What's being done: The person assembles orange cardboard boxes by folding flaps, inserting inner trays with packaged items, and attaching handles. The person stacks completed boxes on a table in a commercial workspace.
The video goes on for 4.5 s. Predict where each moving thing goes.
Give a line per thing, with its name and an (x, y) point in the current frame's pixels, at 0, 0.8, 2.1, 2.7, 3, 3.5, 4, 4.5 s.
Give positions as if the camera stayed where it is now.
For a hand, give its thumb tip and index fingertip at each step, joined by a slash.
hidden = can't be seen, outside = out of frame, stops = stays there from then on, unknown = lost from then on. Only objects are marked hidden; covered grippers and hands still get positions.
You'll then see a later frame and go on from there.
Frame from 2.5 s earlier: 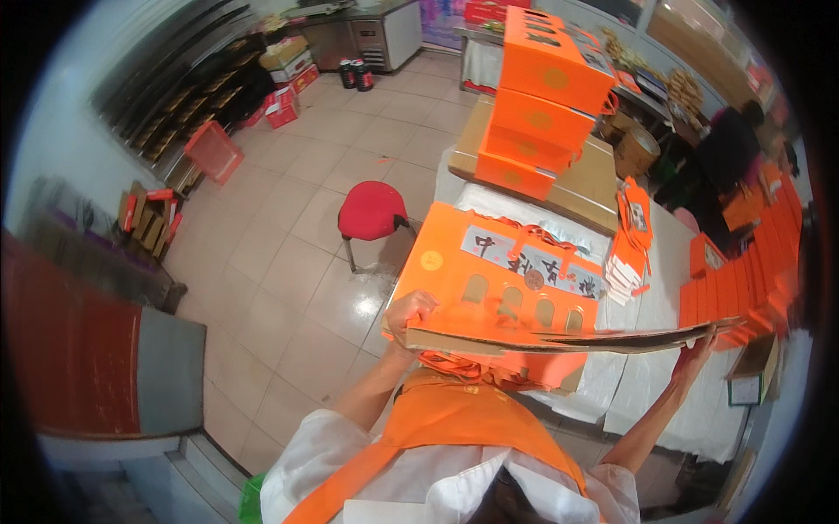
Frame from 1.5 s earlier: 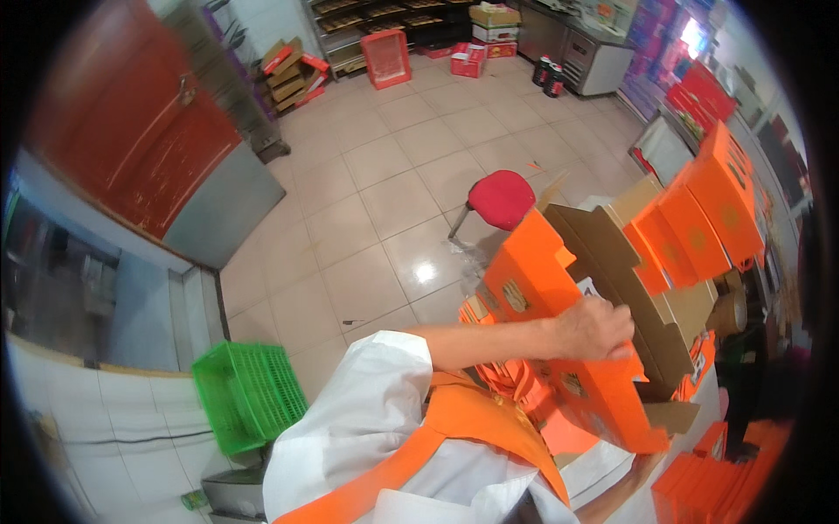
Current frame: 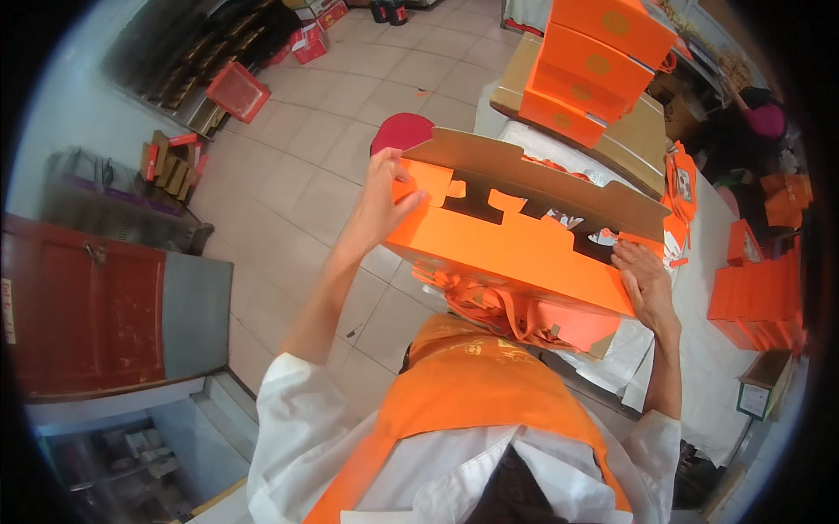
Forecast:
orange gift box with windows and handles: (522, 236) (530, 248) (531, 247) (566, 224) (559, 227) (573, 223) (572, 226) (561, 238)
left hand: (419, 197)/(406, 151) (402, 202)/(411, 192) (425, 184)/(400, 169) (467, 244)/(451, 220) (493, 273)/(496, 257) (546, 225)/(526, 226) (546, 225)/(525, 226) (542, 225)/(518, 225)
right hand: (624, 271)/(619, 258) (622, 280)/(635, 253) (658, 264)/(656, 249) (624, 299)/(643, 289) (624, 314)/(631, 308) (596, 300)/(611, 281) (543, 295)/(543, 280) (545, 326)/(548, 314)

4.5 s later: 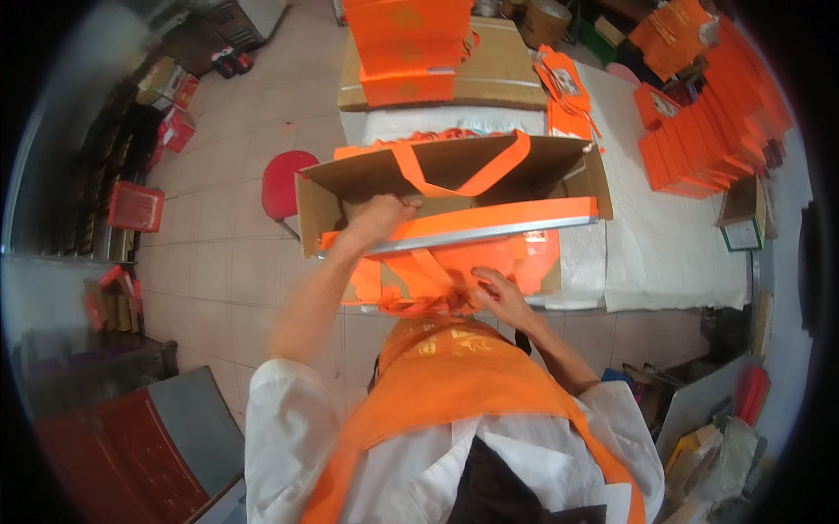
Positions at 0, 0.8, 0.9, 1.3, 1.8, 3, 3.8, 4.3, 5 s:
orange gift box with windows and handles: (448, 203) (450, 181) (448, 181) (453, 179) (462, 184) (454, 191) (453, 197) (451, 195) (451, 203)
left hand: (421, 202)/(403, 213) (443, 232)/(413, 231) (440, 232)/(412, 233) (439, 109)/(443, 109) (440, 169)/(452, 144) (458, 155)/(455, 153) (461, 159)/(459, 158) (463, 160)/(461, 160) (468, 158)/(461, 155)
right hand: (479, 291)/(477, 278) (489, 227)/(515, 215) (478, 230)/(503, 216) (470, 234)/(497, 220) (466, 235)/(493, 223) (584, 147)/(574, 140) (562, 164)/(568, 140) (583, 202)/(591, 197) (587, 218)/(595, 214)

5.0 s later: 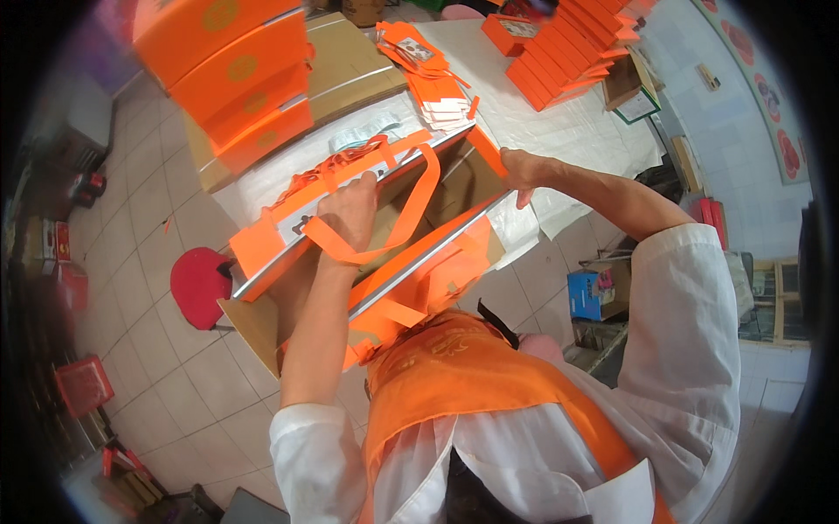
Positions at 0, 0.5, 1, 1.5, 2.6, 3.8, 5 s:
orange gift box with windows and handles: (374, 242) (371, 246) (362, 250) (371, 241) (366, 253) (392, 240) (410, 222)
left hand: (370, 192)/(361, 192) (370, 191)/(364, 191) (375, 187)/(370, 183) (277, 301)/(260, 279) (243, 293)/(236, 289) (305, 329)/(297, 341) (368, 263)/(361, 261)
right hand: (506, 185)/(511, 176) (500, 187)/(514, 184) (436, 181)/(421, 167) (371, 196)/(376, 178) (367, 197)/(381, 183) (363, 201)/(380, 184) (468, 298)/(454, 289)

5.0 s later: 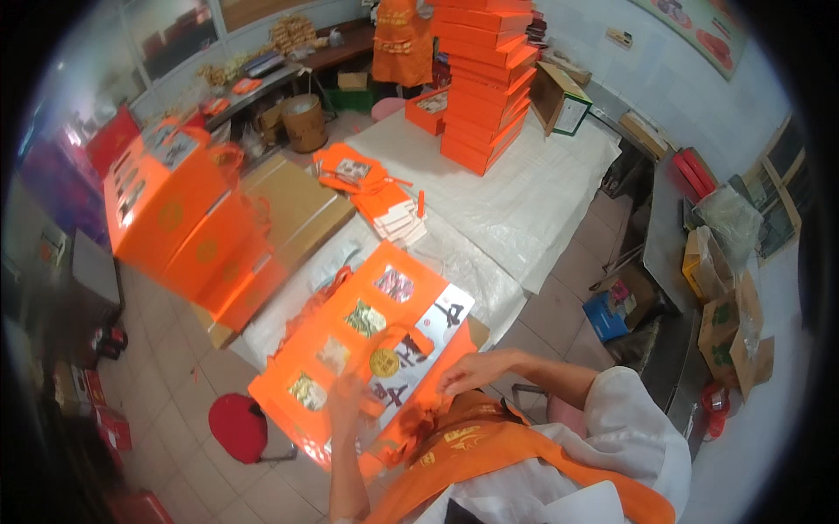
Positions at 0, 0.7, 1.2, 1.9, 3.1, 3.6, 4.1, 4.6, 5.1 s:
orange gift box with windows and handles: (364, 351) (403, 290) (403, 290) (403, 290) (376, 379) (359, 358) (314, 323) (352, 360) (352, 357)
orange tray with four illustrated packs: hidden outside outside outside (547, 381) (565, 408) (569, 406) (558, 412) (512, 451)
left hand: (360, 384)/(356, 383) (390, 345)/(367, 346) (413, 331)/(391, 332) (408, 335)/(388, 333) (364, 390)/(365, 370) (383, 344)/(373, 332) (327, 380)/(328, 372) (437, 403)/(435, 397) (356, 402)/(356, 384)
right hand: (449, 390)/(438, 385) (478, 16)/outside (484, 3)/outside outside (594, 402)/(574, 392) (576, 406)/(556, 399) (575, 419)/(555, 412) (590, 431)/(571, 424) (518, 466)/(506, 450)

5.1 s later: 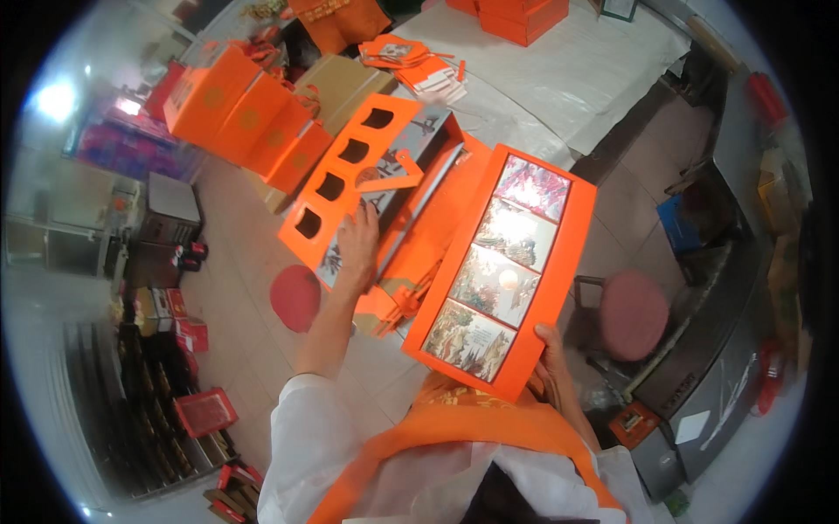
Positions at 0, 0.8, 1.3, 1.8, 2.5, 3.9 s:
orange gift box with windows and handles: (374, 190) (367, 183) (373, 192) (380, 198) (394, 205) (381, 217)
orange tray with four illustrated packs: (502, 269) (439, 233) (426, 225) (382, 196) (382, 179) (382, 179)
left hand: (367, 226)/(366, 204) (366, 230)/(369, 209) (383, 240)/(383, 216) (394, 243)/(393, 220) (405, 263)/(398, 240) (398, 285)/(384, 262)
right hand: (537, 329)/(529, 310) (467, 287)/(470, 272) (434, 270)/(445, 254) (405, 246)/(421, 250) (533, 33)/(539, 37) outside

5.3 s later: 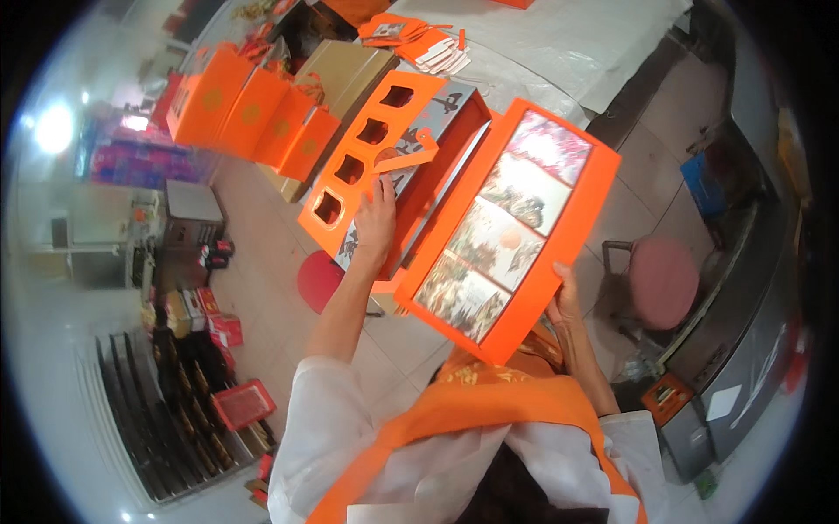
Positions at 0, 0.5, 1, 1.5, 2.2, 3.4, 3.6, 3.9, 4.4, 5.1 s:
orange gift box with windows and handles: (387, 164) (377, 151) (378, 164) (381, 166) (378, 177) (391, 171) (392, 173) (392, 173) (382, 168) (420, 161)
orange tray with four illustrated packs: (509, 232) (446, 239) (456, 239) (467, 213) (463, 222) (453, 211) (458, 214) (460, 216) (427, 222) (416, 213)
left hand: (380, 207)/(381, 178) (369, 204)/(372, 173) (385, 205)/(386, 177) (392, 212)/(390, 185) (384, 252)/(389, 219) (338, 191)/(321, 182) (334, 272)/(328, 268) (395, 279)/(409, 273) (397, 264)/(409, 272) (436, 251)/(444, 258)
right hand: (556, 265)/(547, 250) (490, 276)/(488, 250) (505, 255)/(506, 236) (513, 227)/(513, 215) (523, 227)/(517, 219) (527, 235)/(515, 226) (525, 238)/(511, 233) (520, 239)/(506, 240) (329, 155)/(318, 142) (339, 186)/(354, 171)

